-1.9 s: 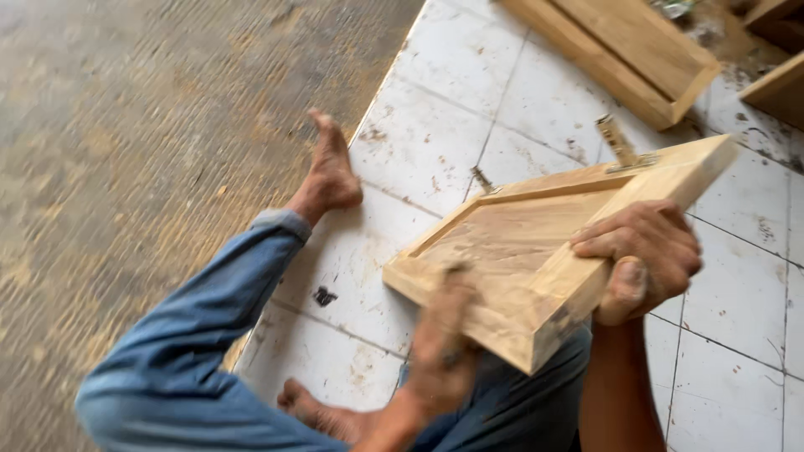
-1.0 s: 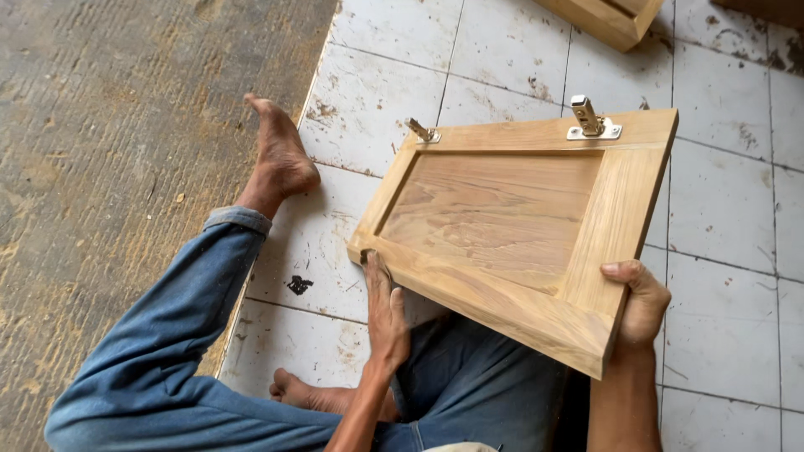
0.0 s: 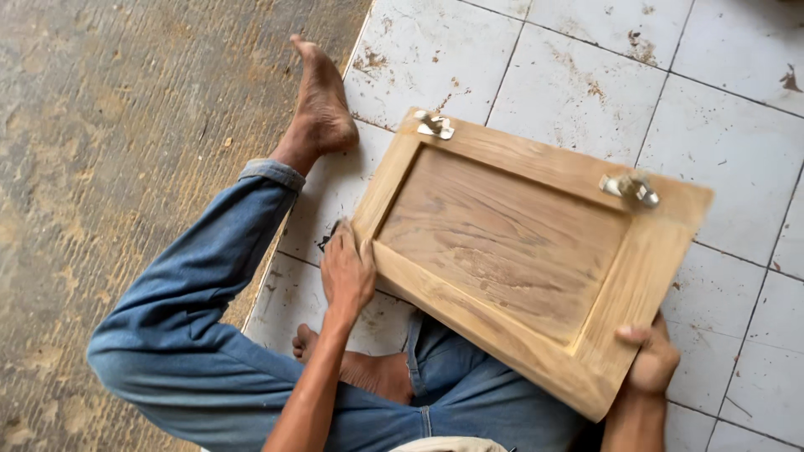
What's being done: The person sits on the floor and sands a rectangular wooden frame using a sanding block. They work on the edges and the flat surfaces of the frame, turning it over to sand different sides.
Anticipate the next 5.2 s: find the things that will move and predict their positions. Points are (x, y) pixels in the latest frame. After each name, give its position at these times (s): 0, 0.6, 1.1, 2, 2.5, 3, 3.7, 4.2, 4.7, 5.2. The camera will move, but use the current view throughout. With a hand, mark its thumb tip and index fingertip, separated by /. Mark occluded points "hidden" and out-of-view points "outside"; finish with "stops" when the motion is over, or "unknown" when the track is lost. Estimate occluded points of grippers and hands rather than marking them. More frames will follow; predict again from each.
wooden cabinet door with hinges: (513, 245) (502, 184) (503, 198) (518, 198) (506, 187) (487, 210) (510, 220) (506, 218) (521, 209) (518, 215)
piece of sandpaper: (340, 231) (355, 236) (509, 262) (554, 258) (568, 236) (552, 267) (510, 278) (356, 270) (373, 257) (380, 271)
red and white can of tan filler: (655, 192) (655, 192) (655, 192) (749, 225) (747, 239) stops
pale can with dark grey interior: hidden hidden hidden (662, 224) (687, 233) (659, 251) (700, 253) stops
left hand: (350, 125)/(304, 36) (301, 39)/(362, 56) (313, 26)/(397, 31) (554, 307)/(590, 286) (576, 278)/(605, 257) (569, 305)/(585, 291) (499, 305)/(514, 290) (392, 295)/(387, 264) (412, 287)/(396, 253) (415, 296)/(399, 258)
right hand: (626, 335)/(627, 289) (645, 196)/(637, 179) (670, 243)/(650, 201) (702, 227)/(693, 211) (650, 217)/(654, 206) (693, 230)/(692, 219) (606, 236)/(632, 201) (427, 308)/(429, 252) (425, 298)/(420, 264) (424, 297)/(422, 263)

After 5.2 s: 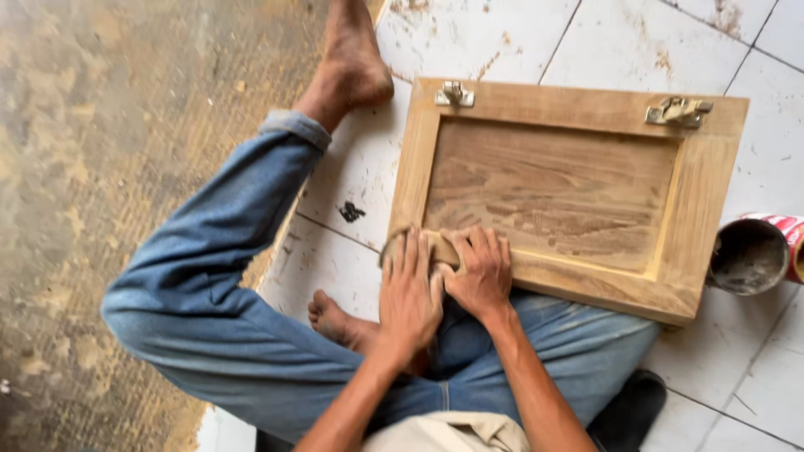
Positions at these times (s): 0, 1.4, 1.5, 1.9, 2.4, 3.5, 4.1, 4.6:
piece of sandpaper: (400, 245) (399, 245) (388, 232) (393, 232) (387, 226) (396, 237) (379, 222) (399, 231)
left hand: (435, 273)/(421, 232) (421, 272)/(413, 238) (411, 264)/(403, 232) (422, 269)/(415, 235) (411, 268)/(406, 233) (409, 253)/(408, 235) (414, 263)/(406, 228) (424, 277)/(422, 233)

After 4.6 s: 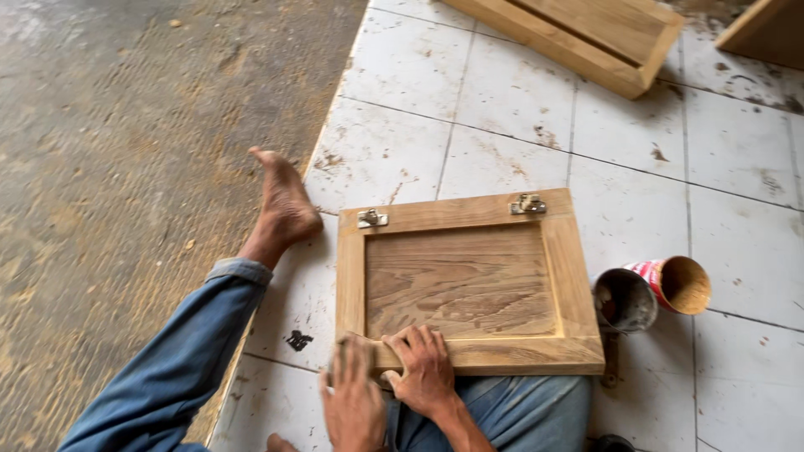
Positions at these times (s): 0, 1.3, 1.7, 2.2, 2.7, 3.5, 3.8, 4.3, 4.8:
wooden cabinet door with hinges: (462, 284) (467, 286) (473, 284) (468, 289) (466, 290) (450, 306) stops
piece of sandpaper: (348, 348) (343, 347) (335, 304) (337, 252) (337, 276) (313, 312) (304, 280) (308, 294) (303, 264)
left hand: (380, 389)/(369, 345) (380, 383)/(362, 347) (371, 331)/(353, 302) (376, 273)/(356, 247) (380, 300)/(359, 272) (353, 336)/(335, 307) (342, 300)/(325, 275) (340, 312)/(327, 280) (337, 287)/(321, 259)
right hand: (388, 381)/(386, 345) (392, 382)/(389, 348) (393, 380)/(387, 344) (390, 382)/(389, 349) (393, 388)/(389, 353) (387, 424)/(386, 391) stops

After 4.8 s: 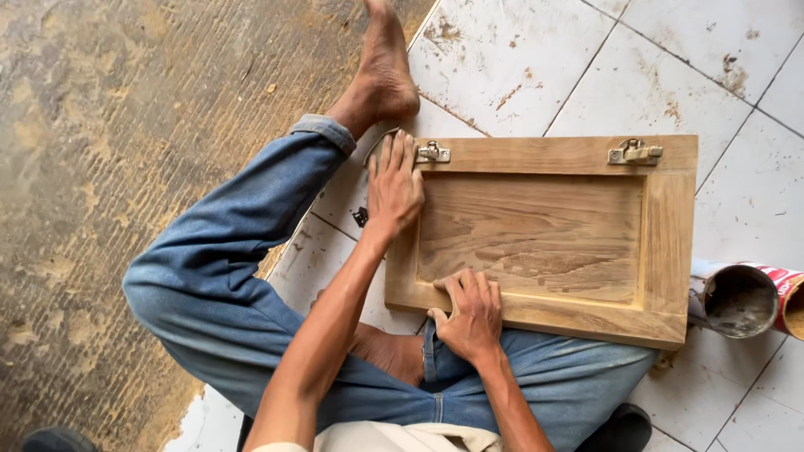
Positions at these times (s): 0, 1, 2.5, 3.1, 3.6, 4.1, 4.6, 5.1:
piece of sandpaper: (391, 143) (375, 177) (392, 175) (379, 171) (385, 171) (398, 181) (375, 177) (391, 180)
left hand: (420, 180)/(410, 143) (413, 212)/(403, 174) (412, 201)/(404, 174) (408, 198)/(396, 173) (410, 199)/(398, 171) (413, 202)/(411, 185) (399, 210)/(390, 182) (415, 199)/(407, 172)

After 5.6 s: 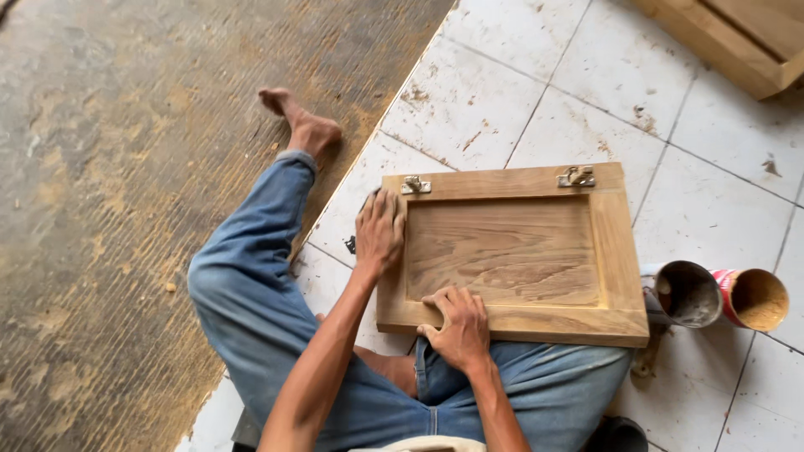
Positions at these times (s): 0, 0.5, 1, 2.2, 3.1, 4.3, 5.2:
piece of sandpaper: (381, 200) (375, 218) (381, 201) (371, 173) (381, 172) (368, 163) (366, 162)
left hand: (407, 223)/(396, 200) (404, 233)/(393, 211) (410, 216)/(401, 192) (402, 196)/(392, 172) (404, 181)/(401, 162) (392, 198)/(396, 175) (382, 197)/(390, 178)

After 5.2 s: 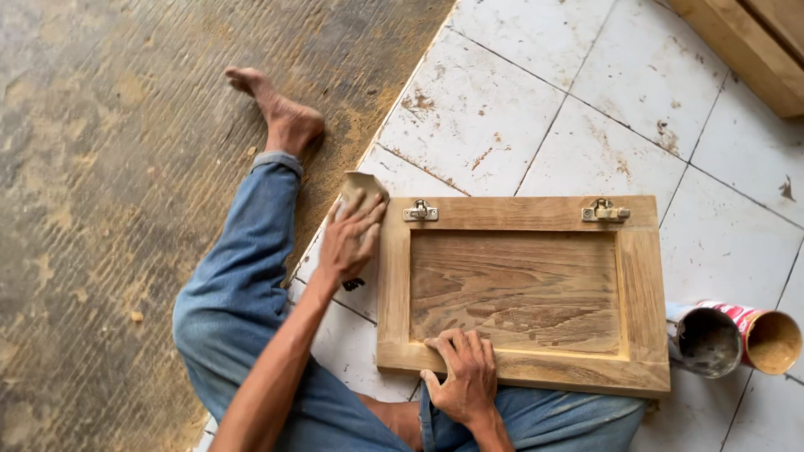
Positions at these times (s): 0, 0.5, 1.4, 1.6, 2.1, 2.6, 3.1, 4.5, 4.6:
piece of sandpaper: (363, 188) (393, 178) (383, 188) (391, 199) (405, 200) (389, 196) (374, 195) (388, 227) (381, 225)
left hand: (382, 231)/(391, 207) (402, 224)/(406, 208) (402, 226)/(404, 207) (413, 229)/(419, 217) (423, 208)/(428, 186) (411, 228)/(418, 212) (398, 231)/(386, 198) (415, 253)/(398, 225) (409, 253)/(393, 225)
right hand: (420, 381)/(428, 351) (421, 377)/(427, 347) (418, 376)/(427, 347) (422, 377)/(427, 350) (441, 337)/(434, 349) (422, 380)/(428, 351) stops

